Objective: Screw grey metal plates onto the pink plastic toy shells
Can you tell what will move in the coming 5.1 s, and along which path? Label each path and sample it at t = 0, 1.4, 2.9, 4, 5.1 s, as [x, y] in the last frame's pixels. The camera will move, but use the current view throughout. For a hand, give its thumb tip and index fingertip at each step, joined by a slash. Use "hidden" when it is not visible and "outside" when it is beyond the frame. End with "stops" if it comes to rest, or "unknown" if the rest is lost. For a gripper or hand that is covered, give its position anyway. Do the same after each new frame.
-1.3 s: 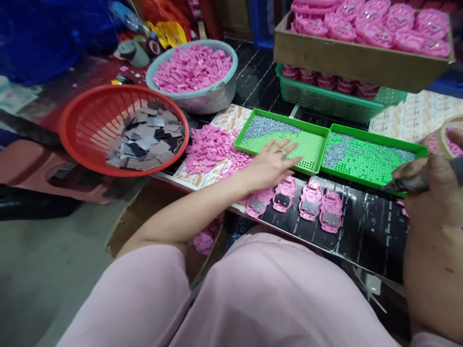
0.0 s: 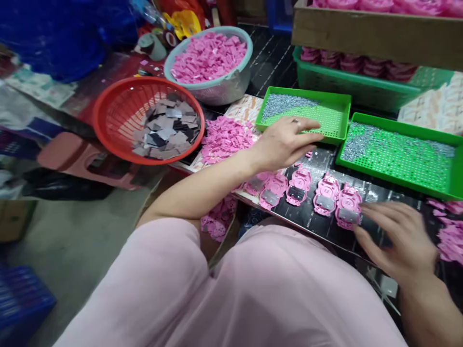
pink toy shell with plate: [255, 183] [262, 189] [263, 190] [265, 190] [258, 192]
pink toy shell with plate: [273, 190] [273, 190] [273, 190] [273, 190] [263, 194]
pink toy shell with plate: [299, 184] [299, 184] [299, 184] [299, 184] [286, 196]
pink toy shell with plate: [326, 196] [326, 196] [326, 196] [326, 196] [304, 199]
pink toy shell with plate: [349, 207] [349, 207] [349, 207] [349, 207] [316, 196]
left hand: [314, 151]/[323, 144] [257, 211]/[265, 202] [252, 208]/[259, 198] [261, 206]/[263, 187] [256, 208]/[257, 188]
right hand: [344, 226]/[349, 205] [234, 169]/[234, 173] [282, 149]/[288, 148] [289, 158]/[294, 155] [300, 218]/[292, 194]

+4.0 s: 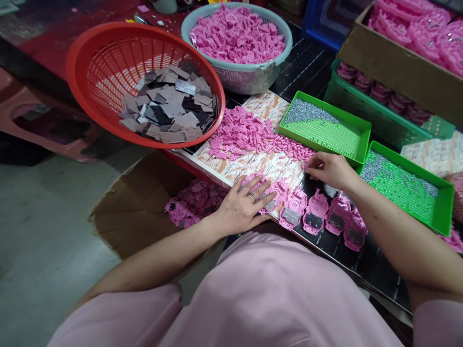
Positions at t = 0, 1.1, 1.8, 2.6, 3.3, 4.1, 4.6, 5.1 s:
pink toy shell with plate: [275, 198] [265, 203] hidden hidden hidden hidden hidden hidden
pink toy shell with plate: [293, 208] [278, 204] hidden hidden hidden hidden hidden hidden
pink toy shell with plate: [315, 212] [297, 208] hidden hidden hidden hidden hidden hidden
pink toy shell with plate: [338, 214] [313, 213] hidden hidden hidden hidden hidden hidden
pink toy shell with plate: [356, 229] [324, 211] hidden hidden hidden hidden hidden hidden
pink toy shell: hidden hidden hidden hidden [366, 24] [287, 192] stops
left hand: [270, 215]/[275, 195] [266, 217]/[269, 196] [210, 194]/[221, 189] [243, 175]/[256, 172] [244, 174]/[255, 172] [246, 175]/[258, 173] [243, 174]/[257, 173] [248, 175]/[257, 175]
right hand: [305, 170]/[309, 167] [306, 232]/[303, 206] [329, 65]/[322, 56] [379, 29]/[394, 2] [368, 48]/[367, 20] [323, 127]/[307, 111] [393, 7]/[401, 5] unknown

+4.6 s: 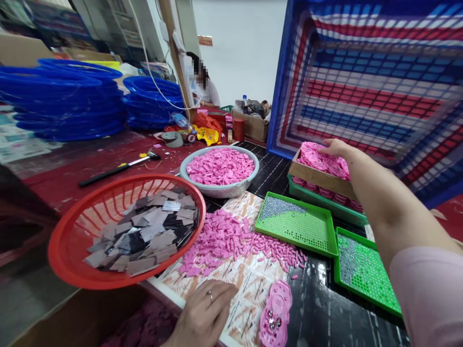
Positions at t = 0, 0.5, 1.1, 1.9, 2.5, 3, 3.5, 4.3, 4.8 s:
pink toy shell: [276, 312] [276, 312] [284, 307] [285, 307] [287, 304] [285, 298] [269, 291] [276, 307] [285, 313]
pink toy shell: hidden hidden hidden hidden hidden hidden [287, 331] outside outside
pink toy shell: hidden hidden hidden hidden [396, 180] [412, 175] [371, 341] outside outside
left hand: [224, 297]/[239, 293] [229, 296]/[240, 294] [292, 341]/[283, 288] [294, 329]/[289, 284] [293, 328]/[290, 282] [284, 316]/[282, 271] [271, 310]/[265, 269] [277, 324]/[276, 293] [279, 328]/[282, 299]

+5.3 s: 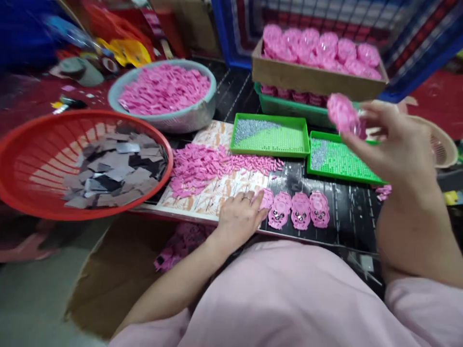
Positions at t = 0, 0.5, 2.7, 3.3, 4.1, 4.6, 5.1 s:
pink toy shell: [346, 116] [344, 216] [345, 222] stops
grey metal plate: hidden hidden [164, 165] [275, 193] hidden hidden hidden
dark grey metal plate: hidden hidden hidden hidden [244, 207] [291, 198] [284, 217]
left hand: [265, 210]/[262, 193] [289, 234]/[285, 203] [169, 149]/[170, 148] [285, 204]/[278, 205] [253, 206]/[256, 186] [283, 206]/[283, 185] [272, 206]/[272, 201]
right hand: [347, 133]/[359, 106] [344, 225]/[356, 208] unknown

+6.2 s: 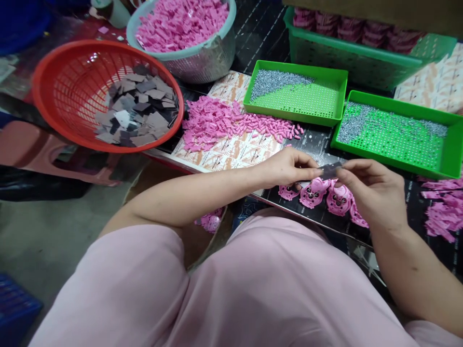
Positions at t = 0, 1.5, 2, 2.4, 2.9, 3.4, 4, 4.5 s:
pink toy shell: [360, 214] [360, 214] [360, 214] [360, 214] [367, 201] [368, 202] [372, 184] [373, 183]
grey metal plate: [330, 171] hidden [314, 197] [314, 197] [314, 197] [314, 197] hidden hidden
dark grey metal plate: hidden [359, 184] [346, 202] hidden hidden hidden hidden hidden
grey metal plate: hidden [322, 194] [339, 191] [428, 215] [361, 206] [368, 209] [371, 191] [372, 192]
left hand: [321, 173]/[319, 177] [335, 193]/[343, 167] [350, 191]/[344, 184] [398, 207]/[397, 185] [351, 213]/[354, 196] [364, 211]/[358, 202] [370, 195]/[364, 186] [369, 196]/[363, 189]
right hand: [338, 171]/[341, 164] [357, 197]/[360, 181] [347, 209]/[355, 188] [405, 218]/[439, 203] [363, 215]/[364, 202] outside outside outside

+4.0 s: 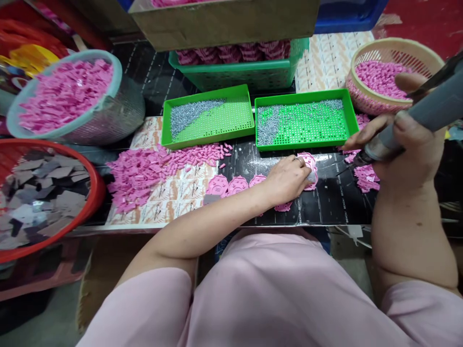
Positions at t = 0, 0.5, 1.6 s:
grey electric screwdriver: [420, 119] [444, 48] [392, 127]
right hand: [387, 123]/[400, 83] [393, 46]/[419, 33] [378, 115]/[376, 119]

